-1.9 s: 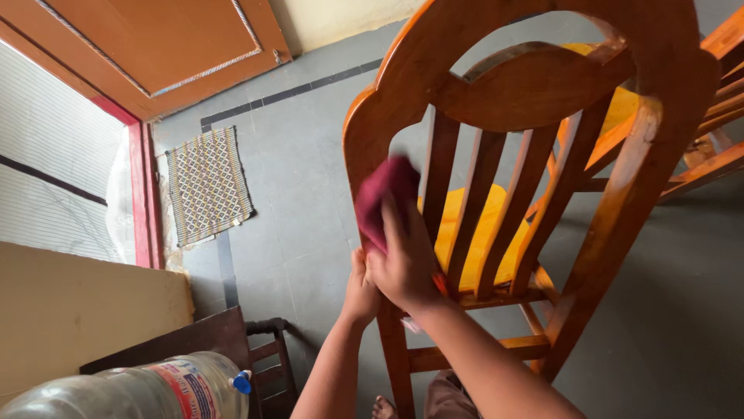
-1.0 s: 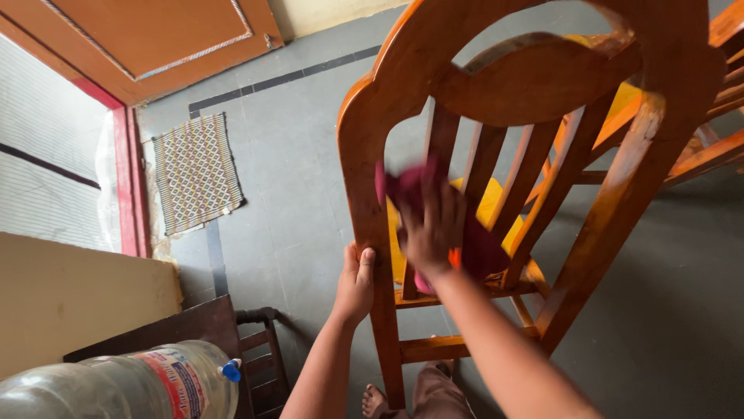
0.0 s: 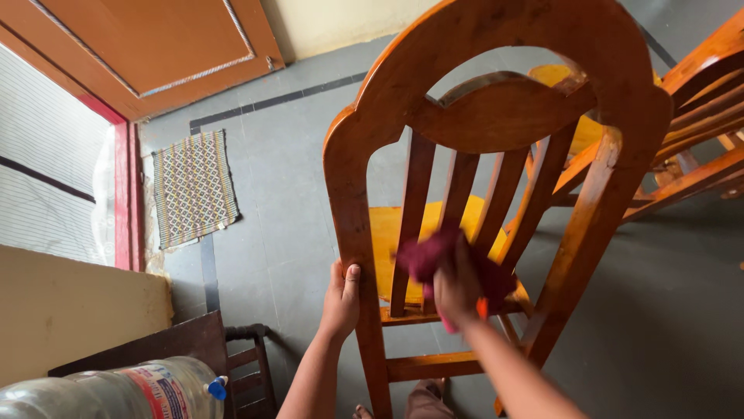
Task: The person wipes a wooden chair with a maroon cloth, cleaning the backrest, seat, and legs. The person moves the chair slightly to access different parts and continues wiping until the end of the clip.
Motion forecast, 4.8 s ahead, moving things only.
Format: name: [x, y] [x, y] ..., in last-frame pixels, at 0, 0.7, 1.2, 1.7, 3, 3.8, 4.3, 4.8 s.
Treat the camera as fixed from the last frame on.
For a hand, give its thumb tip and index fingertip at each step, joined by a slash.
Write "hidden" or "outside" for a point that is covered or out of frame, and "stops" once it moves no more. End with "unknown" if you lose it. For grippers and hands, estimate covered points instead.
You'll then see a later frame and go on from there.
maroon cloth: [442, 262] [559, 166] [559, 228] [585, 201] [549, 307] [541, 354] [476, 347] [483, 350]
wooden chair with yellow seat: [471, 209] [456, 281] [453, 284] [448, 285] [470, 246] [474, 243] [463, 249] [472, 256]
left hand: [353, 265]/[355, 258] [323, 211]/[324, 206] [309, 224]/[314, 217] [302, 215]/[308, 214] [323, 177]/[325, 185] [354, 220]/[354, 221] [406, 285]/[387, 264] [397, 276]/[382, 264]
right hand: [439, 269]/[440, 243] [574, 191]/[630, 166] [626, 216]/[636, 188] [464, 195]/[473, 159] [525, 304]/[563, 304] [514, 357]/[523, 363] [450, 363]/[452, 353] [451, 357]/[454, 337]

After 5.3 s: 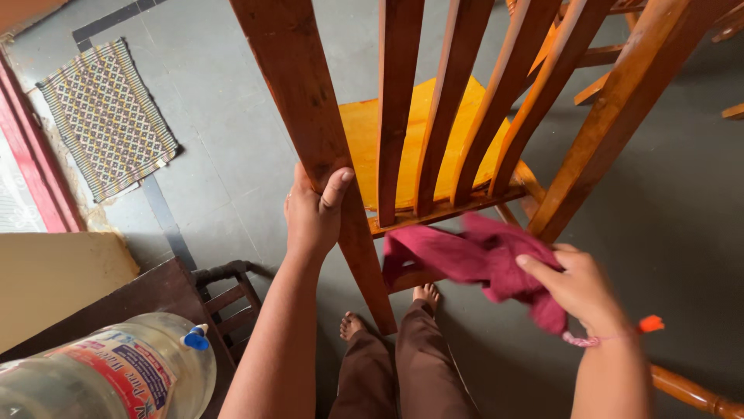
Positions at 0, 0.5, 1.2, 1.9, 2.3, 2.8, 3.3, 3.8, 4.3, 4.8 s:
maroon cloth: [482, 262] [489, 263] [576, 295] [490, 324] [448, 243] [448, 260] [477, 236] [454, 259] [415, 241] [402, 223]
wooden chair with yellow seat: [448, 128] [450, 132] [454, 132] [448, 122] [446, 125] [444, 131] [446, 128] [443, 126] [441, 110] [438, 113]
left hand: [348, 166]/[329, 160] [344, 159]/[324, 149] [343, 156]/[327, 145] [339, 159]/[325, 148] [336, 157]/[320, 149] [341, 167]/[323, 159] [334, 163]/[318, 154] [343, 166]/[323, 153] [345, 166]/[323, 156] [348, 161]/[327, 157]
right hand: [526, 262]/[518, 258] [564, 258]/[552, 238] [666, 332]/[671, 306] [532, 292]/[531, 300] [473, 190]/[482, 177] [476, 222]/[473, 208] [481, 203]/[510, 179] [464, 247]/[477, 241] [430, 228]/[431, 218] [400, 235]/[413, 225]

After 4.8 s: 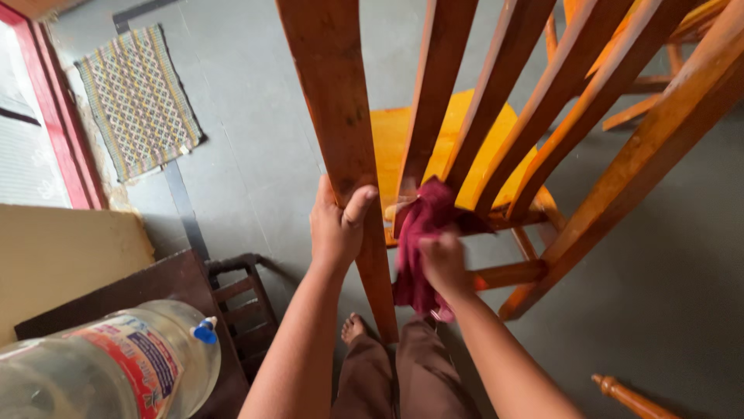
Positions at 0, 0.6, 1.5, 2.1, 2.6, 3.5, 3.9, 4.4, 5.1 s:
maroon cloth: [423, 239] [421, 269] [514, 259] [521, 260] [444, 281] [448, 269] [435, 273] [520, 277] [553, 271]
wooden chair with yellow seat: [471, 140] [467, 145] [465, 157] [471, 158] [476, 160] [486, 151] [498, 155] [494, 142] [502, 138]
left hand: [372, 186]/[351, 177] [372, 185]/[351, 175] [355, 179]/[341, 164] [362, 181]/[347, 164] [369, 182]/[354, 166] [364, 171]/[350, 161] [361, 162]/[352, 146] [393, 205]/[370, 183] [388, 188]/[371, 167]
right hand: [421, 251]/[435, 240] [431, 286]/[426, 273] [514, 293]/[514, 290] [524, 296]/[524, 282] [448, 300]/[450, 297] [407, 291]/[400, 275] [429, 311]/[417, 289] [461, 293]/[489, 281] [538, 301]/[552, 288]

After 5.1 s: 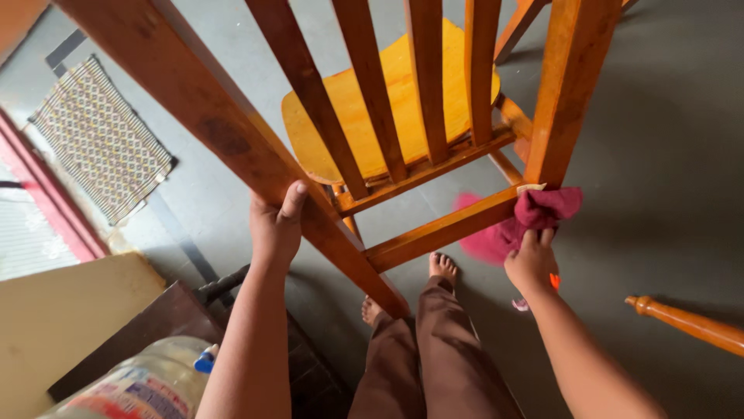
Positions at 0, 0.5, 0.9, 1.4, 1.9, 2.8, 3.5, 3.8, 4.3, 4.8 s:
maroon cloth: [521, 219] [499, 246] [499, 221] [508, 227] [389, 249] [405, 242] [132, 113] [320, 274] outside [522, 121]
wooden chair with yellow seat: [401, 105] [398, 105] [394, 105] [385, 112] [386, 120] [379, 114] [381, 46] [373, 66] [365, 145] [355, 198]
left hand: [299, 184]/[283, 168] [304, 178]/[283, 162] [305, 184]/[292, 171] [312, 181]/[290, 168] [309, 180]/[293, 172] [309, 187]/[295, 177] [213, 196]/[286, 182] [200, 195]/[270, 180] [56, 181]/[120, 150] [4, 198]/[107, 190]
right hand: [512, 252]/[523, 236] [521, 235]/[522, 224] [499, 234]/[510, 233] [487, 227]/[502, 217] [395, 285]/[399, 287] [370, 292]/[367, 274] [111, 65]/outside [330, 255]/[318, 224] unknown

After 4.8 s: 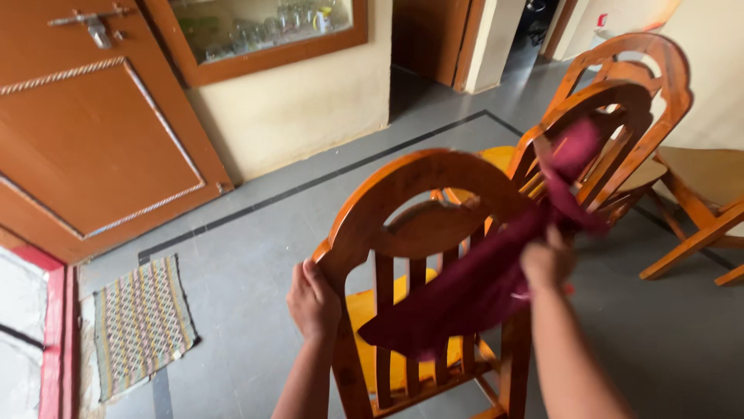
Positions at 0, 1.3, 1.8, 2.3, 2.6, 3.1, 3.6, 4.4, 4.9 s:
maroon cloth: [488, 274] [515, 256] [498, 277] [523, 277] [484, 260] [481, 362] [516, 268] [497, 353] [460, 347]
wooden chair with yellow seat: [424, 285] [414, 304] [416, 307] [414, 305] [411, 304] [417, 302] [419, 287] [441, 262] [427, 267]
left hand: [306, 261]/[316, 273] [287, 270]/[301, 280] [283, 267]/[295, 277] [278, 271]/[291, 280] [277, 270]/[288, 279] [281, 268]/[291, 280] [290, 257]/[297, 269] [313, 244]/[312, 247] [305, 240]/[309, 247]
right hand: [541, 236]/[541, 215] [522, 212]/[551, 166] [485, 270]/[518, 243] [521, 266]/[543, 238] [468, 227]/[506, 182] [485, 356]/[512, 339] [509, 255]/[528, 228] [496, 362]/[506, 334] [463, 348]/[458, 333]

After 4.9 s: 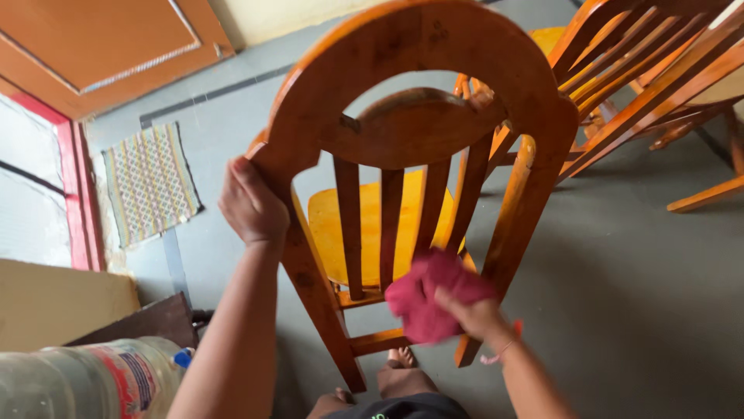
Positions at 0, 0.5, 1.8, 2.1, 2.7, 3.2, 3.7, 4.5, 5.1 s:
maroon cloth: [436, 294] [405, 323] outside outside outside [414, 334] [384, 295] [405, 253] [427, 330]
wooden chair with yellow seat: [401, 215] [390, 279] outside outside outside [464, 344] stops
left hand: [239, 159]/[259, 163] [254, 254]/[250, 239] outside outside outside [351, 353]/[351, 331] [349, 314]/[355, 273] [325, 319]/[347, 282] [342, 308]/[356, 267]
right hand: [439, 297]/[439, 279] [423, 313]/[425, 296] outside outside outside [424, 369]/[452, 369] [350, 311]/[375, 287] [373, 270]/[395, 246] [397, 320]/[426, 309]

